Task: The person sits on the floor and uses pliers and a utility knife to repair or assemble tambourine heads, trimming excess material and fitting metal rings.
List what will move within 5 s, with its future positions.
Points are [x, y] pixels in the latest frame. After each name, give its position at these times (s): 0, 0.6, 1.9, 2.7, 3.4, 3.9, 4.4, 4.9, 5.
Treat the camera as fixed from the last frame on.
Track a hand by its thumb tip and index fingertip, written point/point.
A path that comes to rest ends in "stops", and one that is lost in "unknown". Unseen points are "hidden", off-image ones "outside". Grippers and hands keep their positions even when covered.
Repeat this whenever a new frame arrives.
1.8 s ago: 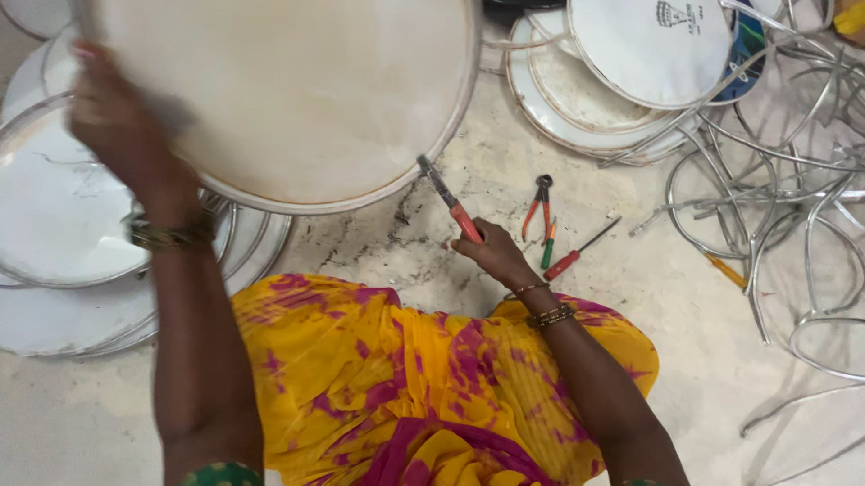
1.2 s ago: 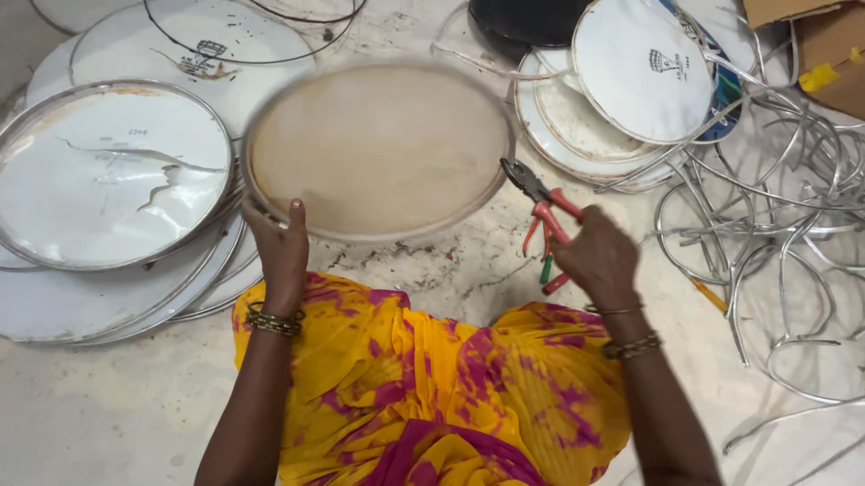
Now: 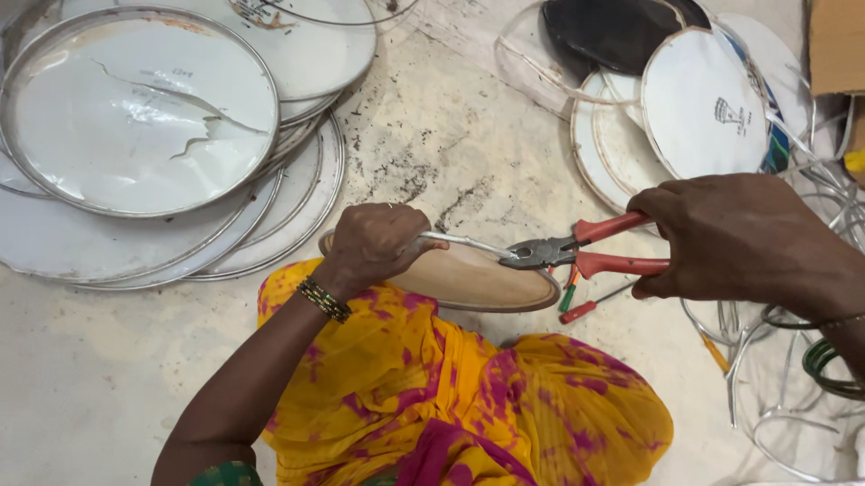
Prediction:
beige drum head with metal rim: [446, 271] [444, 266] [438, 260] [438, 257] [424, 256] [436, 262] [425, 256] [405, 255] [407, 256]
large red-handled pliers: [578, 250] [578, 245] [584, 227] [573, 228] [541, 230] [555, 234] [537, 213] [491, 218] [501, 214]
left hand: [443, 246]/[412, 237] [445, 235]/[410, 230] [451, 216]/[422, 211] [452, 213]/[421, 210] [410, 222]/[378, 221] [411, 236]/[378, 230] [397, 221]/[366, 225] [354, 213]/[325, 225] [361, 212]/[332, 222]
right hand: [647, 300]/[660, 224] [627, 282]/[643, 216] [659, 253]/[650, 220] [648, 254]/[641, 245] [603, 276]/[605, 211] [619, 289]/[605, 199] [594, 261]/[581, 177] [518, 254]/[524, 193] [536, 260]/[532, 189]

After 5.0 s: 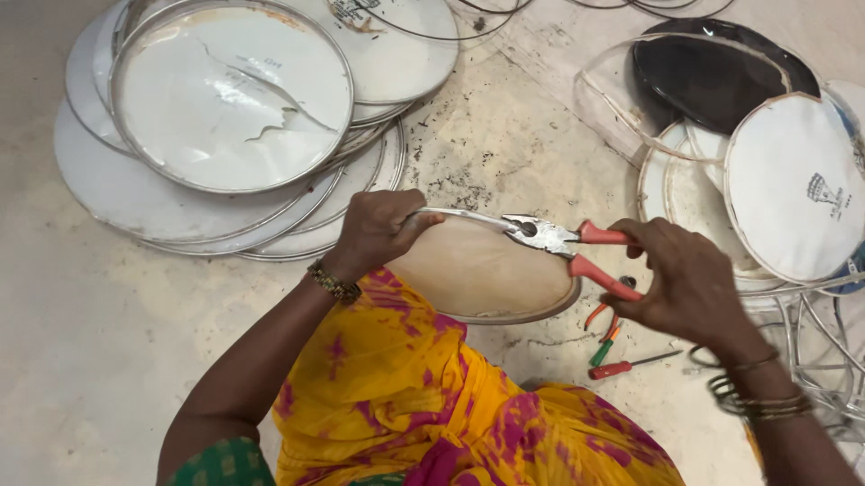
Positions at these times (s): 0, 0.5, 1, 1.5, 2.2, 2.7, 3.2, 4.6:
beige drum head with metal rim: [473, 269] [472, 268] [477, 268] [512, 149] [484, 160] [479, 155] [441, 170] [528, 167]
large red-handled pliers: [574, 248] [579, 244] [556, 308] [574, 343] [493, 319] [495, 299] [464, 334] [502, 314]
left hand: [440, 218]/[410, 221] [453, 205]/[427, 208] [455, 206]/[438, 204] [476, 192]/[474, 184] [464, 264]/[468, 215] [482, 270]/[468, 223] [473, 190]/[426, 155] [530, 172]/[525, 135]
right hand: [602, 301]/[613, 230] [595, 302]/[616, 232] [588, 332]/[600, 356] [576, 401]/[564, 366] [531, 359]/[513, 367] [528, 329]/[515, 344] [494, 360]/[462, 344] [516, 334]/[483, 303]

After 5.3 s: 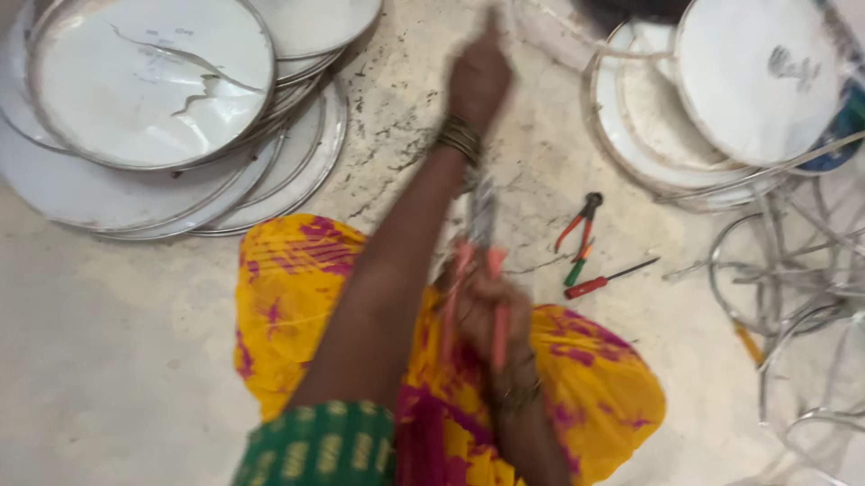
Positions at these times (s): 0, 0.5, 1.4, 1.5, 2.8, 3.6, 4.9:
beige drum head with metal rim: [487, 74] [455, 83] [490, 81] [506, 82] [489, 89] [477, 105] [519, 71]
large red-handled pliers: [478, 257] [437, 271] [474, 260] [492, 255] [474, 260] [473, 285] [512, 273]
left hand: [488, 50]/[485, 5] [451, 95]/[433, 55] [487, 88]/[473, 46] [509, 72]/[501, 27] [488, 87]/[476, 61] [456, 85]/[444, 63] [526, 61]/[524, 14]
right hand: [481, 287]/[457, 250] [442, 310]/[412, 253] [473, 278]/[456, 252] [490, 278]/[470, 250] [471, 272]/[451, 253] [460, 320]/[440, 266] [517, 288]/[498, 267]

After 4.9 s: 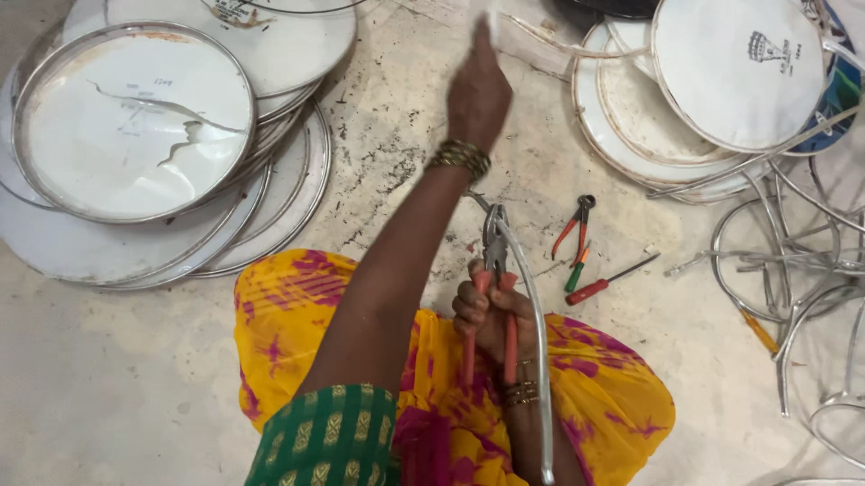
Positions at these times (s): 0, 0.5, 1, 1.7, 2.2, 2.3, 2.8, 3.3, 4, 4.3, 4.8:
beige drum head with metal rim: [484, 74] [483, 71] [423, 140] [402, 204] [382, 222] [381, 224] [381, 227] [383, 225] [343, 234] [336, 220] [342, 222]
large red-handled pliers: [493, 277] [547, 275] [599, 304] [611, 269] [597, 264] [589, 265] [570, 264] [551, 283] [576, 363] [646, 363] [553, 268]
left hand: [489, 64]/[481, 19] [514, 180]/[494, 155] [500, 224]/[484, 208] [499, 255]/[476, 231] [482, 265]/[459, 241] [480, 265]/[457, 241] [479, 266]/[456, 239] [474, 272]/[454, 245] [424, 302]/[411, 297] [381, 267]/[358, 255] [374, 236]/[346, 222]
right hand: [499, 291]/[479, 272] [549, 293]/[522, 263] [591, 324]/[586, 293] [599, 281]/[598, 248] [580, 285]/[578, 249] [577, 284]/[575, 247] [570, 290]/[558, 248] [551, 302]/[560, 285] [594, 377]/[596, 366] [652, 363]/[660, 369] [544, 279]/[522, 242]

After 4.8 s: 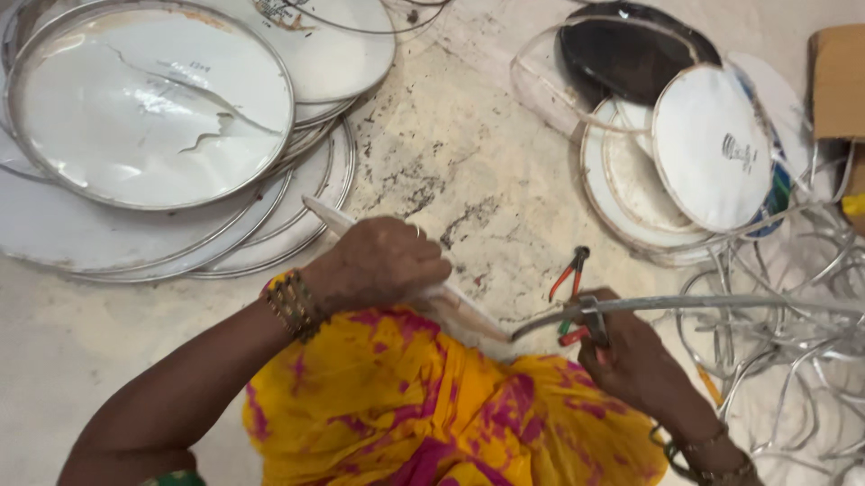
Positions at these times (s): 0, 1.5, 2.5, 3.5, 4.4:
beige drum head with metal rim: [412, 274] [464, 307] [476, 250] [483, 223] [492, 216]
large red-handled pliers: [597, 337] [672, 378] [618, 280] [635, 424] hidden
left hand: [444, 292]/[417, 275] [439, 271]/[403, 253] [516, 262]/[498, 235] [471, 200]/[455, 197] [502, 221]/[494, 212]
right hand: [587, 345]/[568, 309] [635, 382]/[653, 375] [614, 260]/[607, 252] [635, 420]/[641, 425] [554, 322]/[560, 332]

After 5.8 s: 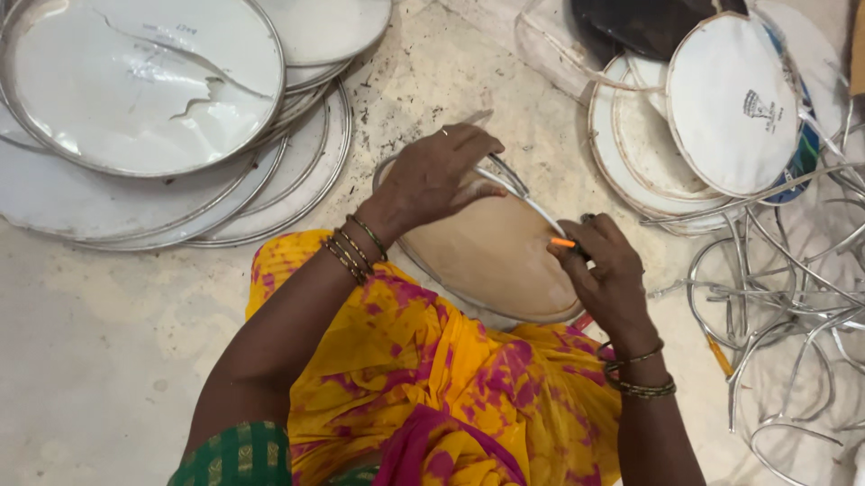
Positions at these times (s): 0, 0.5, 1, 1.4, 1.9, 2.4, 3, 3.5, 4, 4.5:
beige drum head with metal rim: [480, 243] [488, 254] [497, 280] [492, 285] [496, 289] [493, 286] [476, 271] [474, 269] [484, 286] [482, 294]
green and orange screwdriver: [570, 246] [563, 262] [568, 273] [609, 258] [622, 279] [601, 271] [562, 243] [537, 248] [552, 284] [529, 266]
left hand: [502, 196]/[495, 152] [493, 200]/[466, 189] [471, 221]/[463, 223] [489, 247]/[477, 237] [496, 253]/[478, 240] [493, 250]/[477, 240] [501, 234]/[472, 223] [498, 223]/[464, 218] [496, 242]/[469, 230] [478, 256]/[450, 239]
right hand: [552, 251]/[559, 228] [550, 263]/[556, 233] [552, 270]/[552, 244] [602, 271]/[605, 245] [580, 298]/[578, 278] [580, 285]/[571, 273] [553, 265]/[553, 256] [525, 261]/[531, 251] [558, 285]/[557, 262] [542, 276]/[538, 266]

